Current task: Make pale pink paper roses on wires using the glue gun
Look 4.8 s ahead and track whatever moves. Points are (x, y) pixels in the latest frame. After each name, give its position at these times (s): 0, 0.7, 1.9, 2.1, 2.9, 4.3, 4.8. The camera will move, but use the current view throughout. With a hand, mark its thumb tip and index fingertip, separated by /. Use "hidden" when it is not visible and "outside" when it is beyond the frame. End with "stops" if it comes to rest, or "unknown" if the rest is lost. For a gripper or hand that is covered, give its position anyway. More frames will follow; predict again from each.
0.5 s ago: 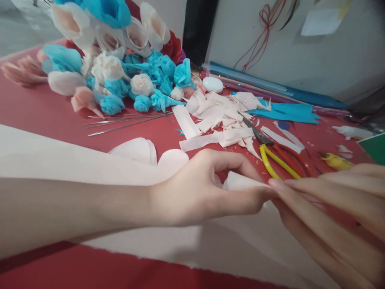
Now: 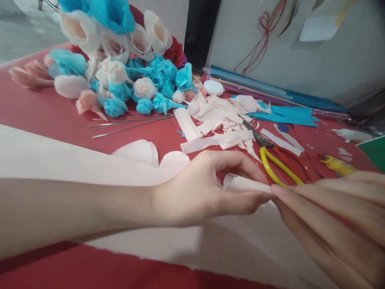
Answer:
pale pink paper rose on wire: (244, 184) (245, 194) (247, 212) (264, 190) (279, 147) (295, 134) (291, 134)
left hand: (271, 202)/(267, 191) (267, 213)/(271, 203) (275, 234)/(276, 217) (272, 229)/(273, 221) (275, 185)/(263, 185) (277, 194)/(268, 187) (276, 169)/(261, 186)
right hand: (294, 224)/(275, 209) (278, 216)/(272, 214) (279, 211)/(271, 224) (281, 198)/(265, 210) (297, 171)/(271, 180) (305, 156)/(283, 174) (299, 154)/(281, 171)

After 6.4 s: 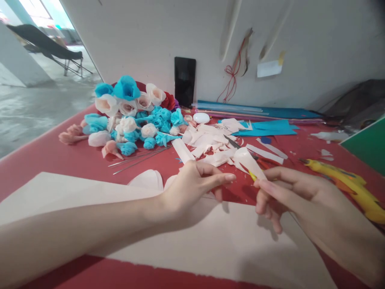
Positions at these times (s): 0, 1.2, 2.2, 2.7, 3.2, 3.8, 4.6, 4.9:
pale pink paper rose on wire: (248, 162) (238, 183) (262, 177) (294, 142) (261, 171) (265, 183) (249, 180) (257, 188)
left hand: (236, 175)/(221, 196) (252, 198)/(243, 206) (267, 208)/(264, 201) (227, 152)/(225, 157) (276, 202)/(279, 230) (287, 229)/(273, 223) (275, 229)/(261, 218) (267, 215)/(274, 204)
right hand: (257, 179)/(253, 191) (241, 206)/(239, 217) (258, 201)/(259, 218) (286, 160)/(273, 176) (260, 198)/(253, 227) (253, 214)/(248, 227) (253, 218)/(245, 226) (256, 202)/(247, 205)

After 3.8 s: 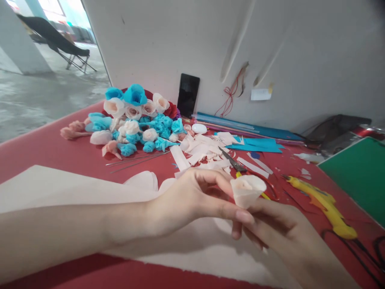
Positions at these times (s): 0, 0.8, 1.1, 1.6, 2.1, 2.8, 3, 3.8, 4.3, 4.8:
pale pink paper rose on wire: (247, 191) (236, 188) (242, 195) (248, 194) (226, 168) (237, 196) (244, 193) (210, 211) (211, 210) (255, 203)
pale pink paper petal: (168, 185) (168, 185) (168, 185) hidden hidden hidden hidden (169, 190) (168, 190) (219, 172)
left hand: (259, 226)/(249, 221) (252, 228)/(241, 218) (247, 218)/(253, 208) (237, 190)/(232, 189) (220, 169)/(221, 168) (233, 197)/(247, 192) (228, 197)/(247, 164) (170, 188)/(168, 190) (168, 182)/(168, 186) (218, 160)/(222, 162)
right hand: (237, 218)/(232, 229) (237, 222)/(230, 228) (241, 208)/(233, 210) unknown

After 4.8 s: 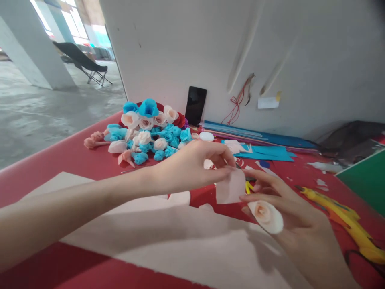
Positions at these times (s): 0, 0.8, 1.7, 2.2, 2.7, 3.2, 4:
pale pink paper rose on wire: (266, 216) (299, 203) (272, 188) (273, 182) (270, 184) (280, 178) (278, 177)
pale pink paper petal: (230, 185) (266, 176) (264, 181) (262, 180) (260, 181) (278, 190) (278, 193)
left hand: (228, 171)/(232, 173) (262, 175)/(261, 172) (274, 197)/(297, 182) (276, 199)/(286, 191) (273, 194)/(273, 190) (269, 195)/(289, 205) (271, 201)/(291, 219)
right hand: (248, 205)/(242, 201) (264, 199)/(261, 194) (256, 196)/(248, 196) (251, 199)/(250, 199) (255, 203)/(249, 194) (266, 207)/(264, 213) (261, 210)/(268, 227)

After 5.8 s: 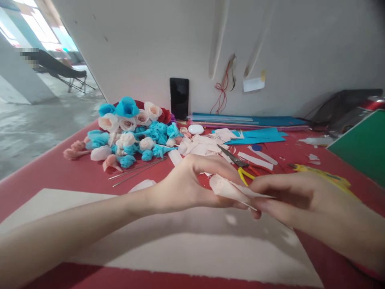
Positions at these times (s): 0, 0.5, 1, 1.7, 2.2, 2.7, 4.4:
pale pink paper rose on wire: (226, 189) (229, 206) (229, 206) (228, 207) (228, 199) (226, 206) (226, 204)
pale pink paper petal: (253, 195) (253, 206) (255, 207) (254, 214) (251, 200) (248, 209) (258, 191)
left hand: (247, 212)/(251, 202) (248, 210)/(251, 215) (256, 213)/(248, 210) (253, 219)/(250, 204) (252, 215)/(249, 208) (251, 217)/(266, 209) (259, 226)/(252, 214)
right hand: (246, 201)/(242, 212) (249, 210)/(241, 216) (253, 204)/(249, 213) (270, 210)/(265, 221) unknown

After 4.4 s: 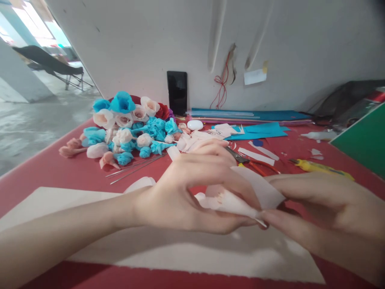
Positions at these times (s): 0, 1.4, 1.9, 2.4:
pale pink paper petal: (260, 188) (256, 189) (265, 200) (264, 193)
right hand: (252, 206)/(265, 224) (260, 216)/(257, 231) unknown

